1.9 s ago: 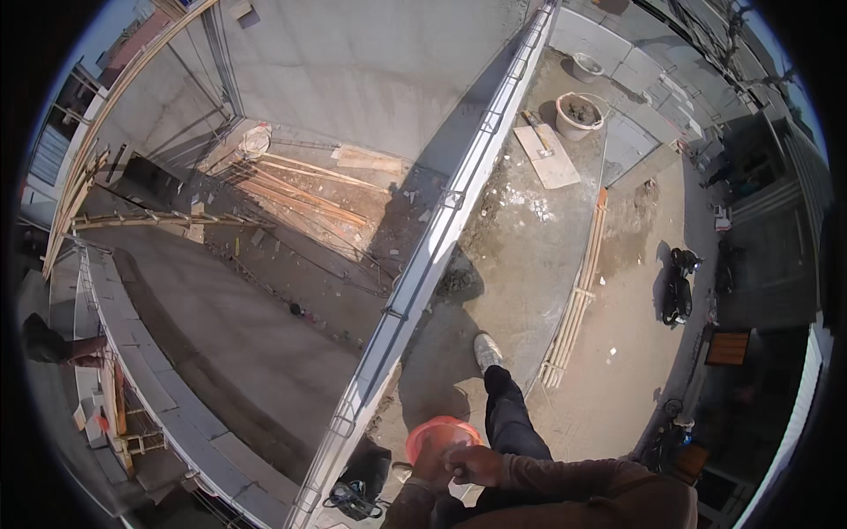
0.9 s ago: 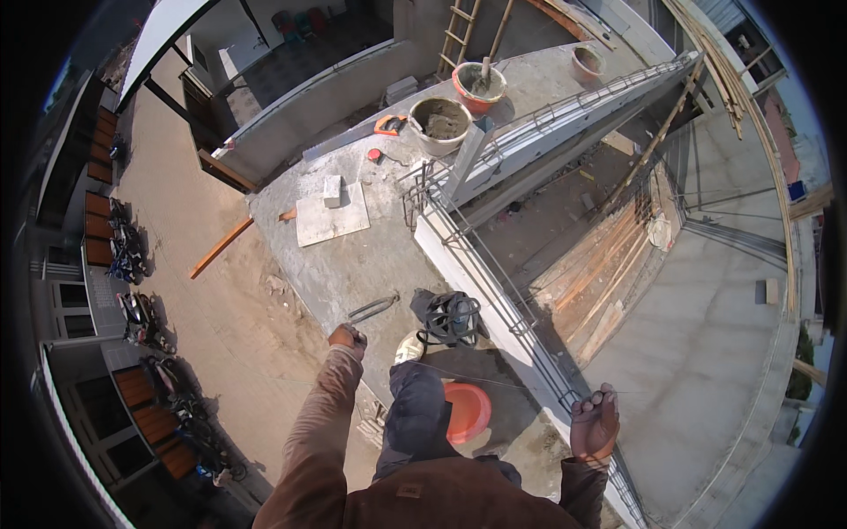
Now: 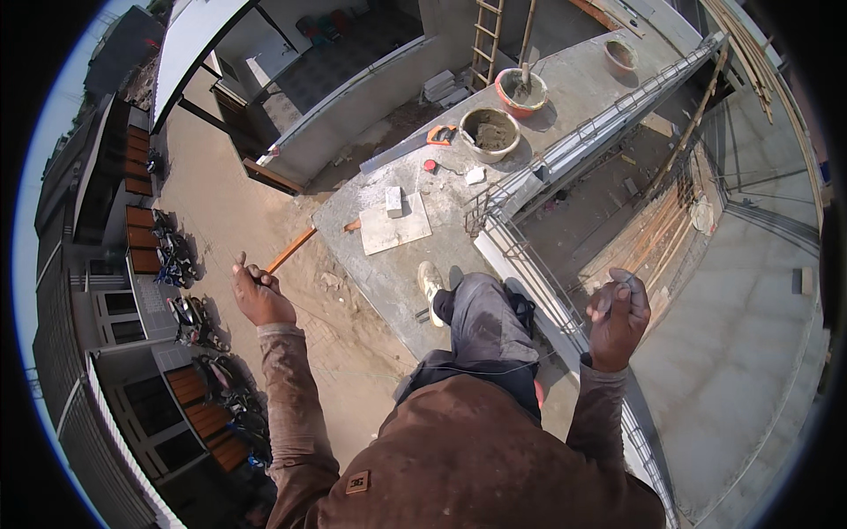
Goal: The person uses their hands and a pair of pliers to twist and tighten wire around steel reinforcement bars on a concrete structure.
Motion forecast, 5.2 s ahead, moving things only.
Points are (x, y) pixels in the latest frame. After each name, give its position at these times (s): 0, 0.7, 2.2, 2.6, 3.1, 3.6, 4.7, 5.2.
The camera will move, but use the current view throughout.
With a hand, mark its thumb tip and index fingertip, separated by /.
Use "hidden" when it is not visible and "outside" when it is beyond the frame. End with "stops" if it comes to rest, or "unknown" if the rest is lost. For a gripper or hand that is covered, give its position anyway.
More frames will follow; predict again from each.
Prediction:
thin tie wire: hidden (428, 89) (437, 136) (455, 187) (455, 207) (453, 208) (434, 182) (456, 269)
left hand: (237, 267)/(243, 254) (414, 87)/(428, 90) (487, 45)/(488, 50) (478, 128)/(487, 140) (463, 162)/(469, 172) (455, 163)/(460, 171) (429, 202)/(430, 214) (436, 219)/(438, 227)
right hand: (627, 284)/(613, 270) (424, 113)/(431, 110) (406, 210)/(398, 218) (459, 228)/(440, 216) (382, 244)/(379, 255) (462, 275)/(450, 276) (396, 282)/(392, 286) (441, 289)/(432, 288)

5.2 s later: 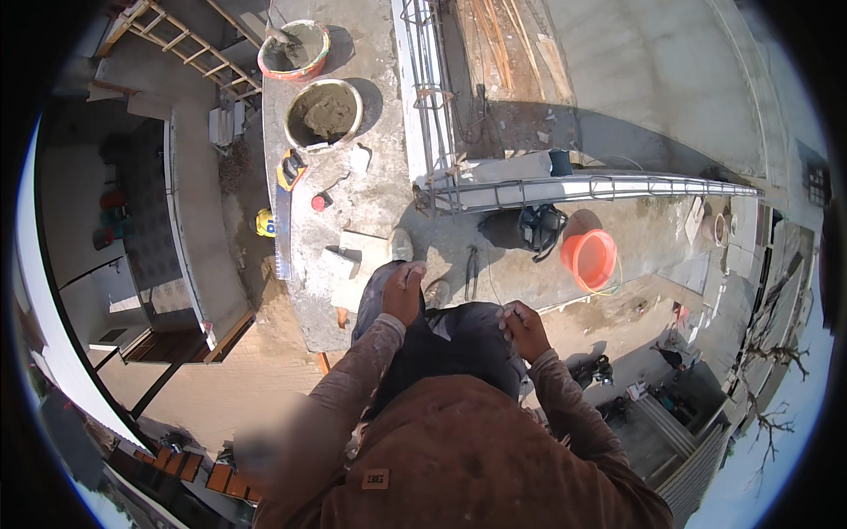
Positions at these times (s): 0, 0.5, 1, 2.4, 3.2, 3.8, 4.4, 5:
thin tie wire: (491, 280) (483, 234) (464, 197) (502, 227) (454, 214) (452, 215) (453, 214) (447, 220)
long rebar cage: (423, 60) (423, 60) (423, 60) (423, 60) (423, 60) (423, 60) (423, 60) (428, 82)
left hand: (419, 268)/(424, 265) (430, 229)/(431, 210) (433, 221)/(427, 204) (434, 208)/(431, 203) (433, 210)/(431, 205) (433, 213)/(433, 209) (411, 202)/(410, 194) (426, 204)/(436, 192)
right hand: (507, 312)/(499, 318) (491, 252)/(489, 252) (467, 208)/(471, 202) (505, 251)/(501, 251) (463, 218)/(465, 210) (461, 216)/(453, 215) (462, 214)/(453, 216) (459, 220)/(457, 223)

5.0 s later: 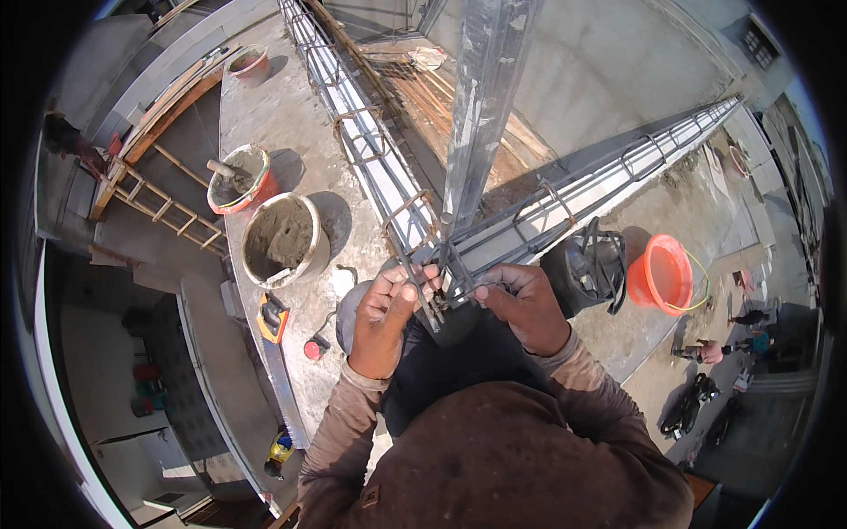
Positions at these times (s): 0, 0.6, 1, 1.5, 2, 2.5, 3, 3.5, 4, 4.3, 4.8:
thin tie wire: (457, 302) (438, 340) (468, 350) (486, 344) (468, 333) (481, 345) (479, 338) (472, 339) (500, 351) (500, 344) (474, 340)
long rebar cage: (352, 122) (368, 102) (370, 105) (368, 110) (348, 103) (333, 83) (331, 76) (326, 68) (327, 75) (346, 77) (358, 106)
left hand: (408, 287)/(422, 266) (415, 281)/(424, 258) (414, 279)/(423, 263) (419, 278)/(430, 276) (312, 148)/(317, 149) (355, 82)/(353, 104) (349, 91)/(347, 102) (341, 89)/(346, 98) (340, 94)/(352, 107) (345, 86)/(353, 100) (379, 263)/(397, 259)
right hand: (476, 291)/(476, 300) (481, 293)/(491, 284) (483, 291)/(496, 290) (482, 292)/(490, 293) (477, 284)/(489, 284) (481, 293)/(488, 291) (483, 295)/(489, 290) (479, 293)/(485, 291) (479, 298)/(487, 298) (482, 296)/(490, 297) (478, 293)/(484, 291)

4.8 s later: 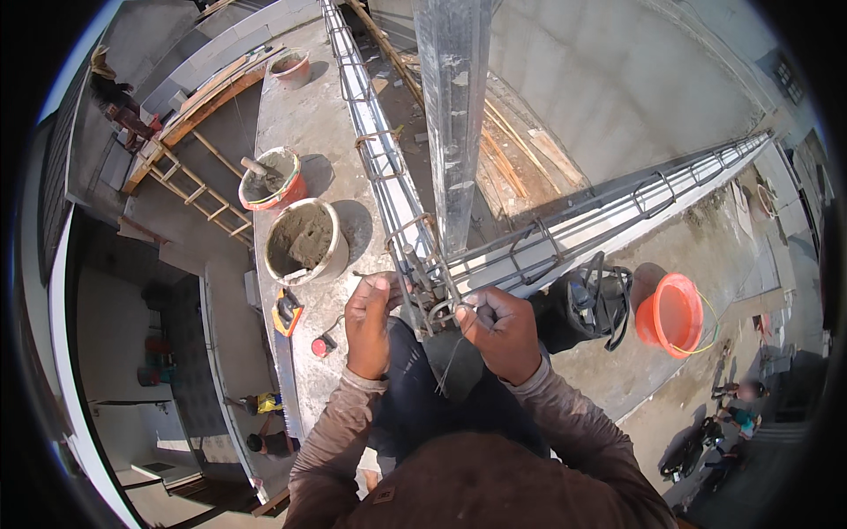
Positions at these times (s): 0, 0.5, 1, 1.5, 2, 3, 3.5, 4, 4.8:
thin tie wire: (451, 357) (440, 315) (441, 307) (490, 338) (497, 312) (491, 348) (488, 354) (433, 303) (507, 378)
long rebar cage: (371, 132) (378, 157) (382, 161) (382, 158) (384, 158) (382, 158) (381, 160) (384, 91) (377, 157)
left hand: (376, 277)/(394, 274) (390, 319)/(400, 299) (411, 288)/(426, 296) (409, 289)/(410, 296) (425, 296)/(419, 291) (438, 297)/(413, 288) (438, 298)/(428, 290) (417, 297)/(407, 286) (435, 294)/(431, 291)
right hand: (460, 315)/(468, 313) (455, 308)/(463, 312) (454, 305)/(459, 306) (529, 346)/(510, 354) (541, 331)/(525, 333) (484, 310)/(470, 303) (457, 294)/(451, 298) (449, 312)/(447, 311) (476, 307)/(460, 314)

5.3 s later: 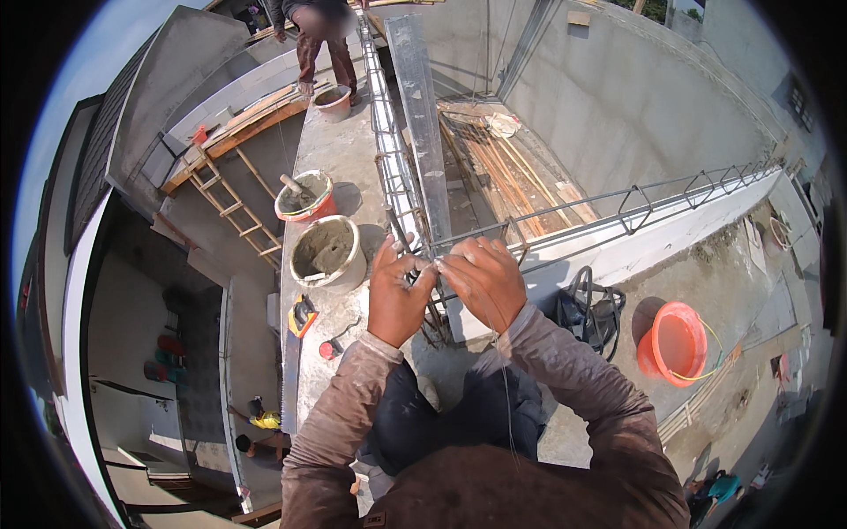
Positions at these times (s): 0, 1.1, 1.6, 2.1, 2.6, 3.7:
thin tie wire: (500, 324) (598, 186) (601, 216) (602, 247) (392, 205) hidden
long rebar cage: (389, 152) (390, 175) stops
left hand: (431, 271)/(428, 270) (362, 341)/(360, 336) (384, 402)/(384, 406) (393, 431)/(393, 432) (417, 416)/(416, 416) (286, 345)/(286, 347)
right hand: (449, 276)/(448, 266) (462, 258)/(473, 277) (481, 275)/(481, 272) (488, 273)/(454, 260) (453, 277)/(454, 271) (403, 312)/(420, 297)

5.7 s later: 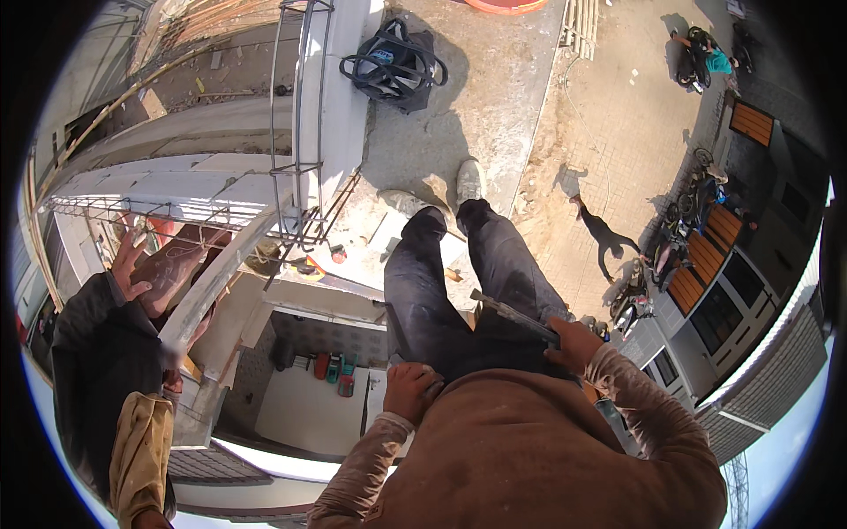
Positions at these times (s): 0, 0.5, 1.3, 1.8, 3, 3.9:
steel pliers: (516, 316) (464, 279) (400, 187) (373, 196) (332, 132) (307, 144)
left hand: (436, 389)/(436, 380) (387, 329)/(388, 323) (308, 270)/(311, 239) (303, 269)/(303, 238) (295, 253)/(295, 221) (298, 243)/(299, 220)
right hand: (548, 355)/(549, 334) (526, 298)/(530, 284) (450, 183)/(454, 176) (423, 217)/(407, 212) (326, 169)/(304, 161) (279, 206)/(267, 197)

